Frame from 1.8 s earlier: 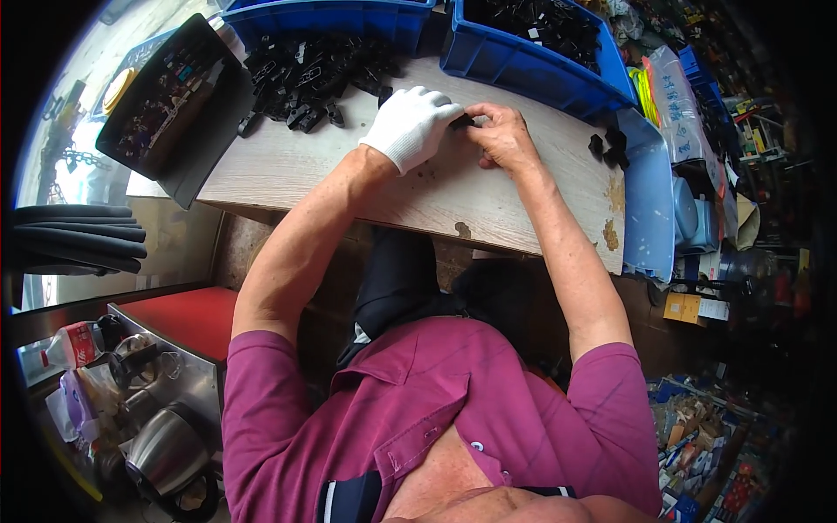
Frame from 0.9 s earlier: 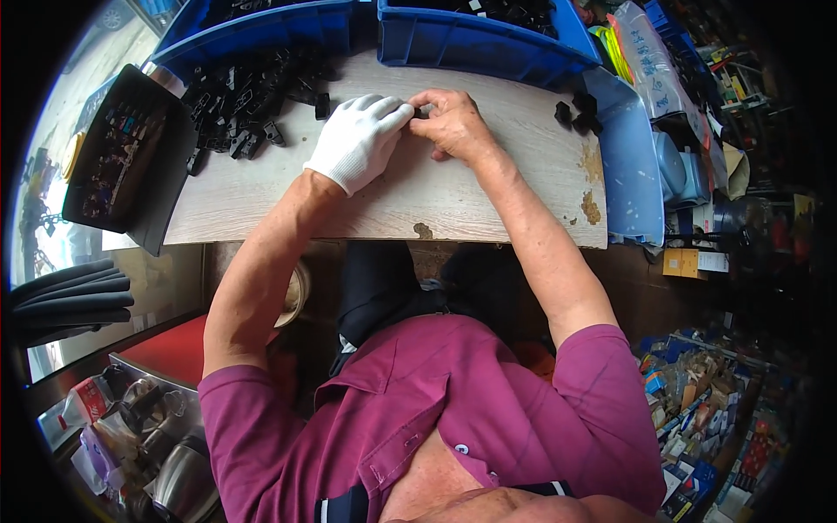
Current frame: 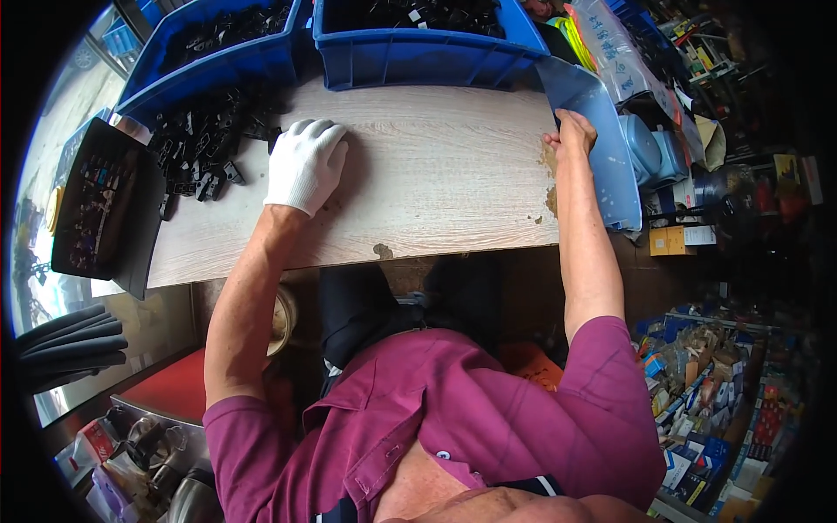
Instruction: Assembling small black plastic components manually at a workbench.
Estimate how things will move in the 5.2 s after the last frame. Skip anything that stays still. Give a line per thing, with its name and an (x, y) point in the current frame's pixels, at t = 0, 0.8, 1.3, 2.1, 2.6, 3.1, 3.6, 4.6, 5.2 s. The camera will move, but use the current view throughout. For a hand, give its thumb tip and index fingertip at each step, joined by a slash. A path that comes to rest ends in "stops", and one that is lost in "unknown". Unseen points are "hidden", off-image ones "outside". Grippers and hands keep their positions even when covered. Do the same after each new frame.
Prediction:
left hand: (340, 144)/(341, 130) (338, 141)/(338, 130) (340, 138)/(336, 132) (413, 7)/outside (446, 8)/outside (423, 30)/(413, 1) (402, 16)/outside (401, 25)/outside (401, 8)/outside
right hand: (557, 108)/(560, 111) (536, 137)/(534, 138) (539, 134)/(533, 137) (593, 49)/(568, 48) (569, 84)/(551, 88) (570, 81)/(548, 85) (569, 81)/(546, 84) (563, 81)/(542, 83) (561, 80)/(541, 83)

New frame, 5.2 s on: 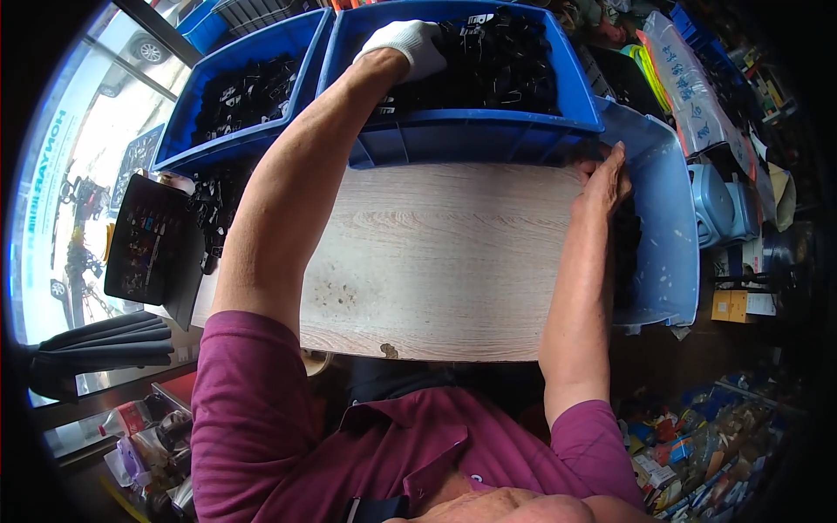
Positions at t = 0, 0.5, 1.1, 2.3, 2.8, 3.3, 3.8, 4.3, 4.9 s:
handful of black plastic parts: (443, 43) (428, 18) (432, 84) (446, 193) stops
left hand: (436, 55)/(435, 38) (431, 26)/(422, 11) (456, 98)/(447, 58) (406, 149)/(427, 126) (408, 146)/(420, 125) (399, 145)/(412, 119) (400, 137)/(409, 120) (513, 49)/outside (483, 76)/(484, 43)
right hand: (623, 144)/(600, 144) (618, 141)/(596, 142) (617, 140)/(601, 141) (616, 138)/(599, 138) (615, 138)/(597, 139) (613, 138)/(597, 139) (612, 138)/(595, 140) stops

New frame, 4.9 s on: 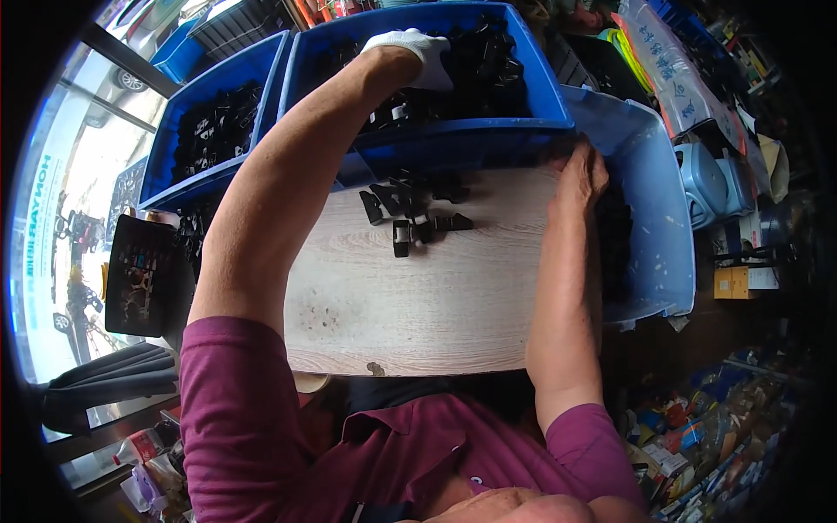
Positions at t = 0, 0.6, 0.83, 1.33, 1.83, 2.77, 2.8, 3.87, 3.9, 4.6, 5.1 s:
handful of black plastic parts: hidden (441, 59) (439, 54) (438, 52) (435, 20) (433, 185) (435, 184) (405, 212) stops
handful of black plastic parts: hidden hidden hidden hidden hidden hidden hidden hidden hidden (411, 96) (410, 71)
left hand: (447, 82)/(445, 46) (437, 77)/(438, 45) (438, 77)/(438, 49) (436, 73)/(437, 51) (443, 36)/(443, 16) (437, 212)/(456, 194) (438, 213)/(455, 193) (433, 108)/(416, 60) (436, 106)/(421, 61) (414, 110)/(416, 82) (417, 88)/(415, 62)

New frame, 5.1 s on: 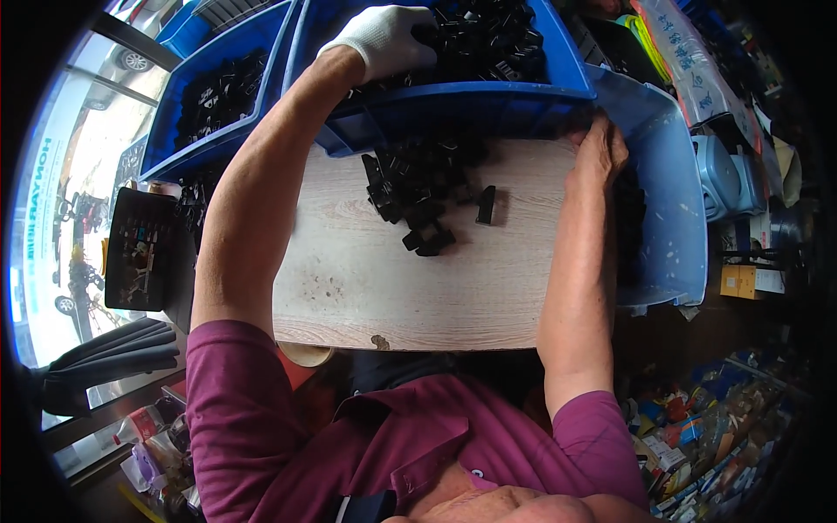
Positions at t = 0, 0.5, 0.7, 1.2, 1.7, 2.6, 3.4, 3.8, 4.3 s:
handful of black plastic parts: (425, 35) (423, 47) (429, 157) (439, 169) (443, 189) hidden hidden hidden hidden
left hand: (432, 52)/(430, 27) (444, 53)/(443, 14) (442, 160)/(454, 122) (443, 175)/(452, 139) (422, 155)/(431, 129) (433, 203)/(447, 162) (476, 86)/(490, 38) (470, 93)/(484, 46) (487, 93)/(489, 46)

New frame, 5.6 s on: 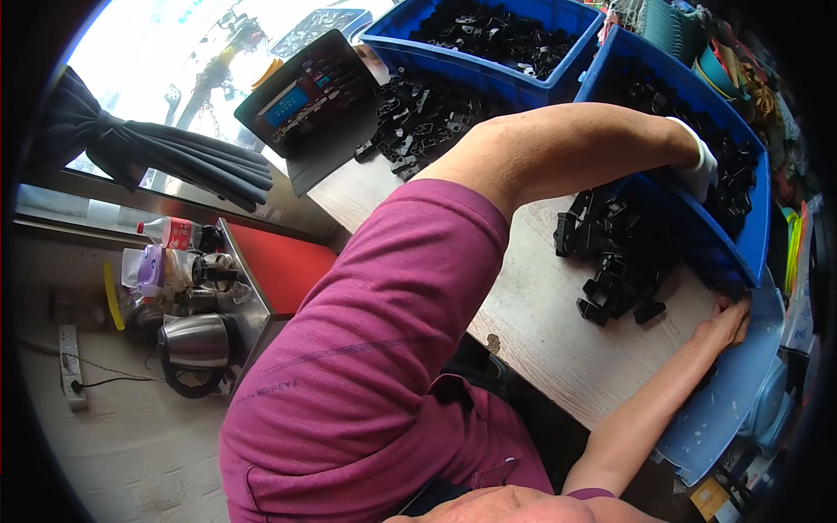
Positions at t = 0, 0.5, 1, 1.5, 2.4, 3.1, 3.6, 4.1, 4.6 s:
handful of black plastic parts: hidden hidden hidden hidden (703, 141) (630, 234) (643, 261) (643, 261) hidden
left hand: (693, 203)/(705, 196) (697, 204)/(701, 200) (691, 205)/(699, 199) (690, 206)/(706, 193) (694, 162)/(706, 136) (623, 244)/(655, 220) (650, 220)/(666, 220) (662, 168)/(642, 126) (657, 172)/(668, 155)
right hand: (747, 293)/(741, 291) (746, 291)/(742, 289) (746, 294)/(742, 290) (746, 295)/(740, 289) (741, 282)/(731, 280) (746, 282)/(733, 278) (742, 283)/(729, 278) (742, 282)/(734, 274) (742, 288)/(737, 280)

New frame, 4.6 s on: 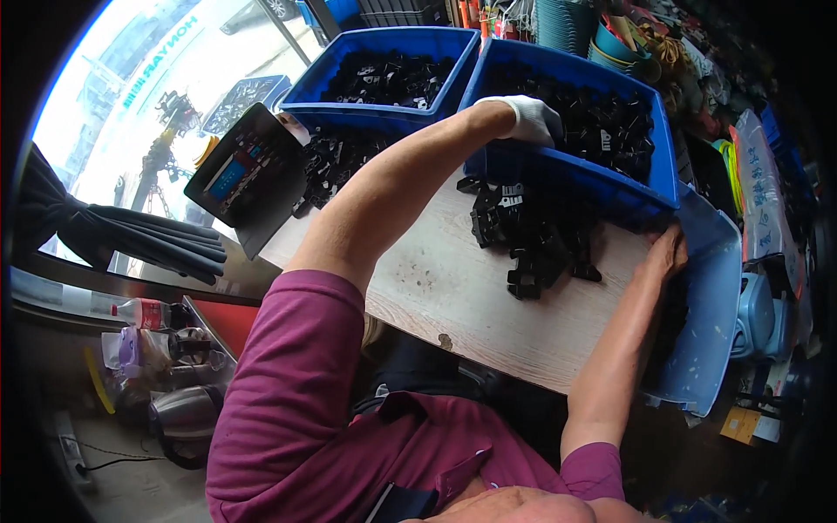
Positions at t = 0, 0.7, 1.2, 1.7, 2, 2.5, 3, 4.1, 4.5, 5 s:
handful of black plastic parts: hidden hidden hidden hidden (553, 126) (546, 93) (540, 139) (530, 211) stops
small black plastic clip piece: hidden hidden hidden hidden hidden hidden hidden (522, 167) (461, 225) (457, 257)
left hand: (552, 151)/(561, 133) (549, 149)/(555, 138) (542, 147)/(555, 140) (541, 148)/(556, 141) (542, 139)/(555, 133) (548, 106)/(557, 101) (570, 144)/(583, 144) (531, 203)/(528, 194) (472, 249)/(459, 246) (458, 267)/(453, 240)

